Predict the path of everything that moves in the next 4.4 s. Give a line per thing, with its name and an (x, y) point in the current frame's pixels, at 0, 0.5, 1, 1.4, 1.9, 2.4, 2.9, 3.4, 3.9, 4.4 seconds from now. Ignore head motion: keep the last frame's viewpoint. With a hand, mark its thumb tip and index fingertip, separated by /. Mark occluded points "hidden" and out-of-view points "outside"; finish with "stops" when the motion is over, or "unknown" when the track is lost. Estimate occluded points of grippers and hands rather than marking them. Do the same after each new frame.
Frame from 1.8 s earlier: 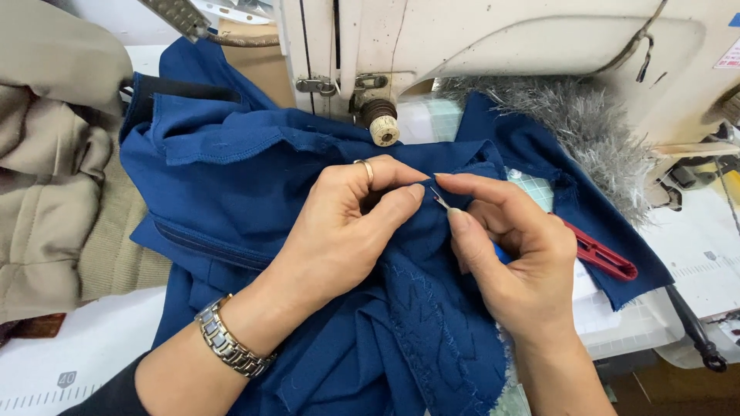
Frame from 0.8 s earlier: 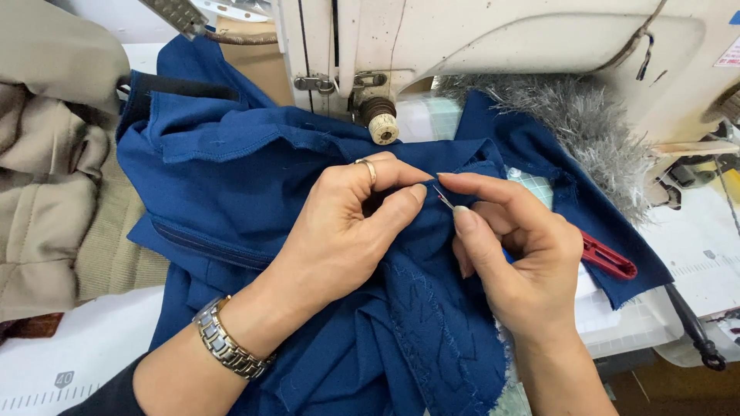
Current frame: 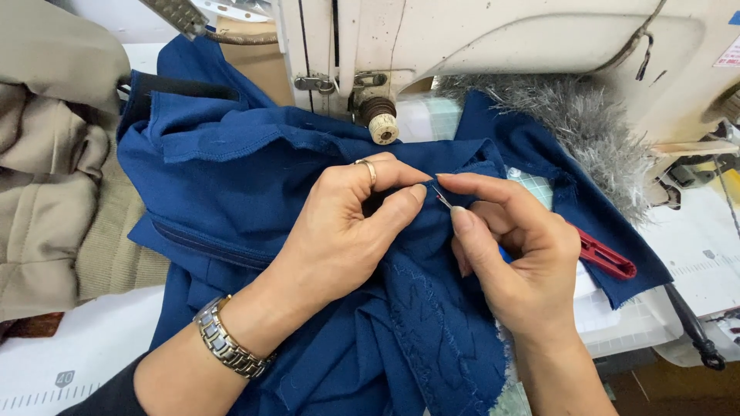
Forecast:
blue garment: (372, 274) (374, 274) (372, 275) (372, 276) (374, 276) (375, 276) (386, 297) (381, 279) stops
blue-handled seam ripper: (475, 231) (475, 229) (474, 232) (473, 234) (473, 234) (474, 233) (461, 227) (512, 218) (498, 215) (546, 222)
left hand: (420, 190)/(440, 193) (422, 190)/(442, 197) (425, 188)/(440, 200) (422, 188)/(434, 207) (428, 189)/(438, 208) (425, 190)/(437, 204) (434, 220)/(419, 253) (423, 185)/(435, 189) (426, 194)/(445, 190) (415, 189)/(433, 191)
right hand: (459, 211)/(448, 178) (456, 210)/(449, 184) (454, 212)/(448, 186) (454, 214)/(446, 187) (454, 215)/(451, 191) (453, 215)/(448, 186) (449, 215)/(439, 210) (450, 210)/(469, 192) (443, 205)/(455, 165) (493, 190)/(495, 201)

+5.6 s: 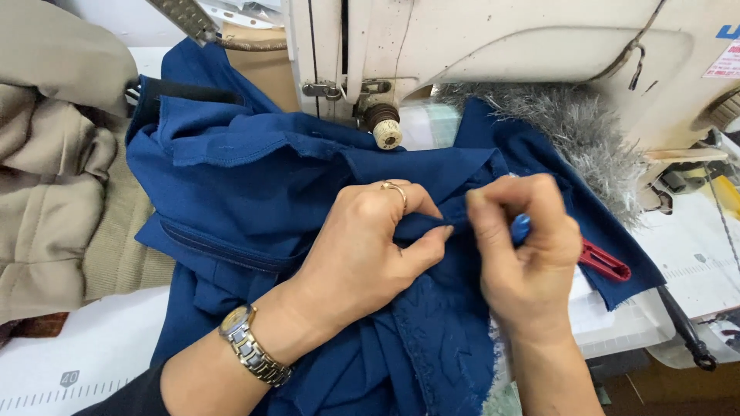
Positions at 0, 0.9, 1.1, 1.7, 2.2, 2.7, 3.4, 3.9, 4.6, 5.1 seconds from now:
blue garment: (387, 303) (368, 261) (371, 261) stops
blue-handled seam ripper: (520, 228) (544, 196) (537, 200) (500, 204) (469, 208) (466, 208) (459, 210) stops
left hand: (446, 232)/(436, 225) (410, 204)/(397, 204) (400, 184)/(403, 189) (419, 180)/(428, 175) (422, 179)/(433, 169) (411, 176)/(432, 166) (419, 176)/(437, 170) stops
right hand: (478, 197)/(485, 208) (488, 178)/(494, 185) (480, 179)/(486, 188) (528, 165)/(471, 164) (460, 196)/(465, 178) (458, 195)/(455, 164) (451, 198)/(448, 170) stops

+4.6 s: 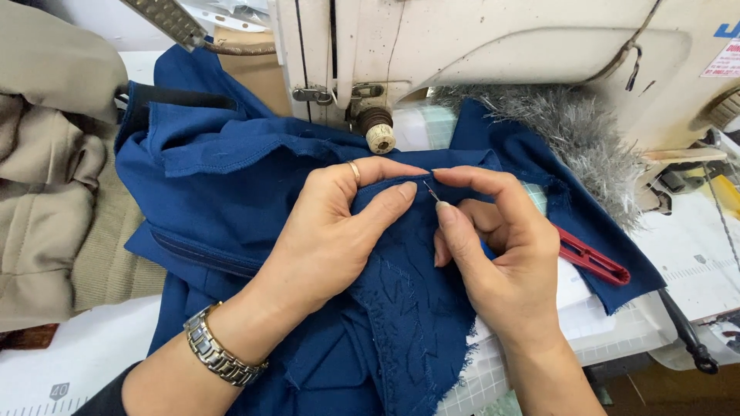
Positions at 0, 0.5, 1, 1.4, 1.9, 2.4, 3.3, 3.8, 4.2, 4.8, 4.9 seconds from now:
left hand: (412, 186)/(430, 177) (415, 188)/(432, 178) (417, 190)/(433, 182) (413, 186)/(432, 182) (413, 187)/(432, 179) (413, 186)/(432, 179) (415, 187)/(435, 183) (414, 189)/(435, 186) (420, 181)/(435, 196) stops

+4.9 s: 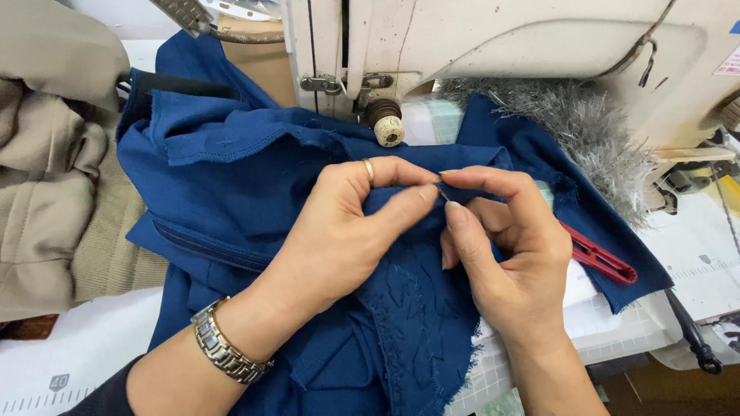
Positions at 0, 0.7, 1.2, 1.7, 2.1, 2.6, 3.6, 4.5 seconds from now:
blue garment: (378, 272) (383, 293) (382, 284) (389, 285) (390, 285) (392, 287) (389, 279) (391, 281)
blue-handled seam ripper: (462, 217) (462, 220) (471, 198) (474, 200) (469, 203) (466, 203) (489, 204) (478, 186)
left hand: (433, 189)/(444, 193) (434, 204)/(433, 212) (433, 197)/(433, 191) (432, 192)/(440, 182) (429, 190)/(440, 175) (436, 194)/(441, 189) (421, 186)/(425, 186) (434, 208)/(433, 207)
right hand: (452, 208)/(453, 181) (466, 219)/(449, 191) (476, 194)/(441, 177) (477, 196)/(459, 177) (475, 199)/(457, 175) (472, 200)/(451, 178) (442, 182)/(444, 195) (451, 195)/(457, 210)

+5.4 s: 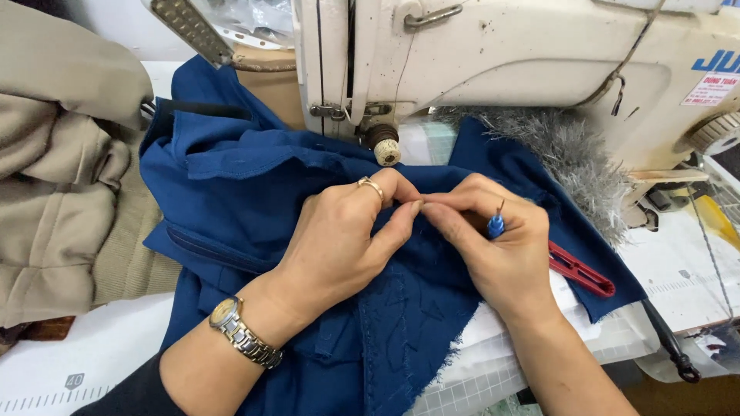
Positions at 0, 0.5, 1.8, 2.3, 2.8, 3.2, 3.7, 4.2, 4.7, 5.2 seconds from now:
blue-handled seam ripper: (496, 225) (488, 235) (499, 233) (489, 233) (484, 236) (491, 231) (485, 237) (492, 237) (495, 242) (493, 236)
left hand: (415, 206)/(413, 205) (417, 208)/(415, 207) (416, 210)/(414, 207) (416, 203)/(411, 200) (416, 204)/(409, 203) (422, 222)/(412, 198) (417, 219)/(411, 216) (419, 223)/(418, 222) (425, 222)/(420, 218) (416, 213)/(414, 215)
right hand: (425, 208)/(422, 207) (429, 209)/(429, 209) (454, 195)/(429, 196) (423, 215)/(421, 203) (429, 206)/(426, 216) (435, 202)/(433, 215) (437, 208)/(439, 225) (440, 209)/(445, 225) (444, 209)/(449, 224) (437, 211)/(431, 202)

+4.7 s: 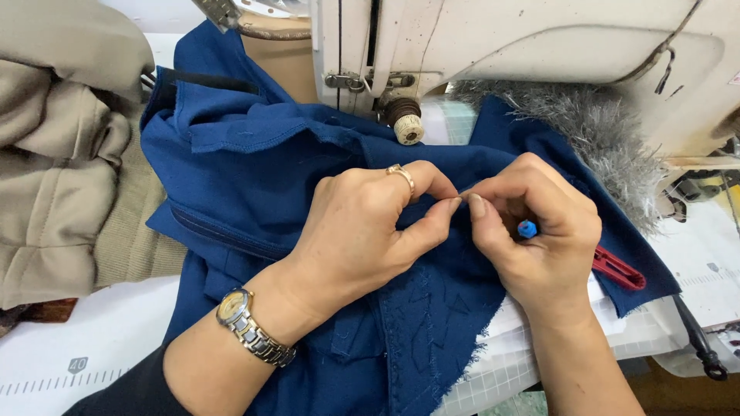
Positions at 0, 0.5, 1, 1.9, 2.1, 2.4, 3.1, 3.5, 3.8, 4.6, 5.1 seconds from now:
blue garment: (400, 277) (400, 276) (402, 278) (404, 281) (403, 293) (402, 297) (402, 289) (400, 279) (401, 279) (399, 290) (401, 279)
blue-handled seam ripper: (526, 229) (524, 222) (516, 221) (497, 207) (497, 210) (503, 200) (500, 193) (516, 192) (516, 196) (498, 202) (493, 197)
left hand: (449, 205)/(442, 201) (440, 195)/(437, 198) (440, 201)/(430, 203) (448, 217)/(442, 216) (447, 218)/(431, 222) (457, 210)/(437, 230) (445, 209)/(434, 214) (437, 202)/(425, 193) (434, 205)/(423, 195) (430, 209)/(422, 218) (427, 209)/(416, 193)
right hand: (470, 192)/(474, 208) (461, 194)/(456, 184) (460, 191)/(469, 215) (464, 202)/(474, 224) (464, 213)/(476, 230) (476, 215)/(491, 228) (479, 217)/(496, 222) (461, 200)/(476, 215) (459, 198)/(476, 215) (452, 208)/(477, 216) (459, 203)/(467, 194)

